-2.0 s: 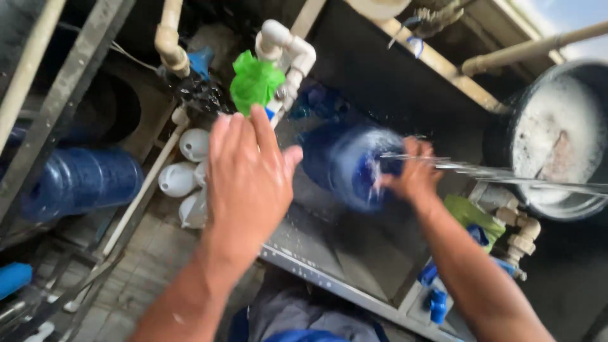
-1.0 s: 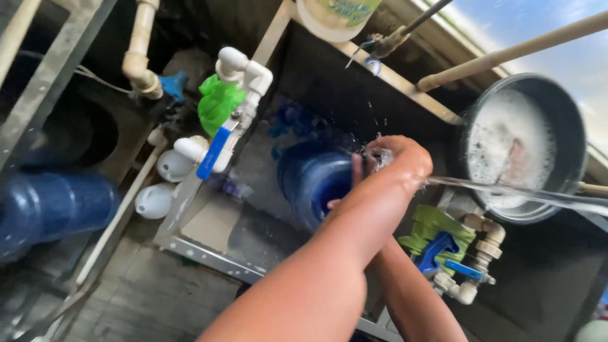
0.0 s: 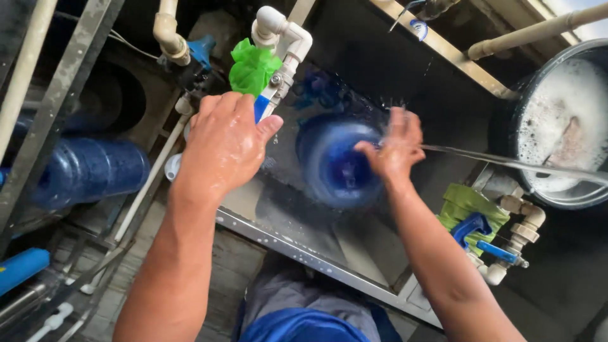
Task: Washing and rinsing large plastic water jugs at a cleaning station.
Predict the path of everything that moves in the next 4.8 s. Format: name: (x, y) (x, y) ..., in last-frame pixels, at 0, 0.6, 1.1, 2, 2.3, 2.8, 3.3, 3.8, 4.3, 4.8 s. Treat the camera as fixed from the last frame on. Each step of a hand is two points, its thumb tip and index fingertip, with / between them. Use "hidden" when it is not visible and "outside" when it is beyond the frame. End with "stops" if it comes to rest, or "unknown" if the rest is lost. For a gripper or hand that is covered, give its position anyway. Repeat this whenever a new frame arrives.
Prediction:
large blue plastic water jug: (340, 160) (343, 151) (359, 148) (454, 206) (462, 200) (450, 211) (436, 230) (429, 213) (423, 207) (423, 193)
blue valve lever on white pipe: (260, 108) (255, 107) (227, 54) stops
left hand: (275, 119)/(250, 109) (254, 121)/(247, 102) (333, 148)/(326, 131) (315, 131)/(309, 134) (324, 128)/(336, 119) (322, 132)/(337, 133) (312, 128)/(332, 134) (305, 123)/(323, 120) (305, 124)/(324, 113) (312, 126)/(329, 124)
right hand: (358, 149)/(402, 112) (347, 161)/(388, 113) (365, 140)/(388, 91) (561, 256)/(527, 232) (571, 267)/(564, 245) (568, 242)/outside (548, 278)/outside (541, 267)/outside (520, 252)/(587, 205) (531, 241)/(583, 195)

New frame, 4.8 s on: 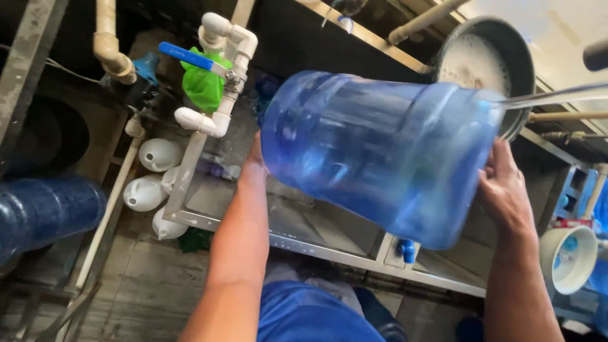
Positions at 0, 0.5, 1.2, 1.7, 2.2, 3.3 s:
large blue plastic water jug: (380, 154) (387, 144) (339, 117) (254, 167) (229, 201) (598, 312)
left hand: (275, 117)/(290, 113) (295, 138)/(305, 142) (290, 149)/(291, 150) (331, 196)/(328, 192) (342, 227)/(337, 216) (427, 256)/(434, 233)
right hand: (465, 168)/(493, 126) (481, 111)/(497, 82) (412, 116)/(465, 55) (484, 244)/(487, 235) (478, 258)/(481, 247) outside

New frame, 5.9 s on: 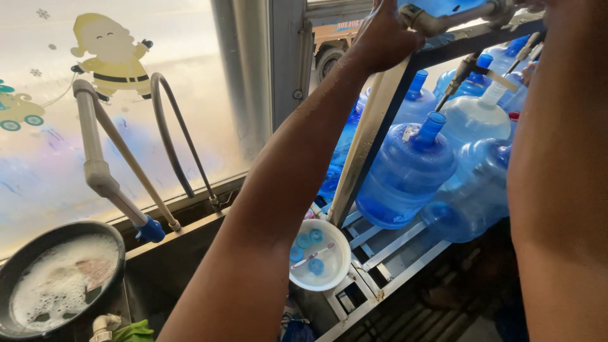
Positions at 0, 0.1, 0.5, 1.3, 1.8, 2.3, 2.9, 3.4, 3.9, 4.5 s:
large blue plastic water jug: (447, 7) (452, 2) outside outside hidden outside outside outside outside outside
left hand: (421, 41)/outside (425, 31)/outside outside unknown
right hand: outside outside outside (36, 225)/(41, 192) unknown

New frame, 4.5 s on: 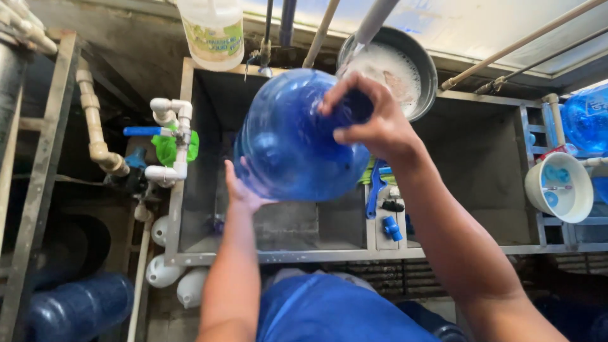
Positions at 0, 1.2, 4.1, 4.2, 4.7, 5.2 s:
large blue plastic water jug: (302, 136) (323, 257) (231, 204) (346, 243) (255, 168) (175, 203)
right hand: (340, 134)/(337, 101) (571, 127)/(571, 35) (357, 148)/(308, 169) (365, 160)/(327, 179) (357, 174)/(308, 185) (370, 171)/(322, 120)

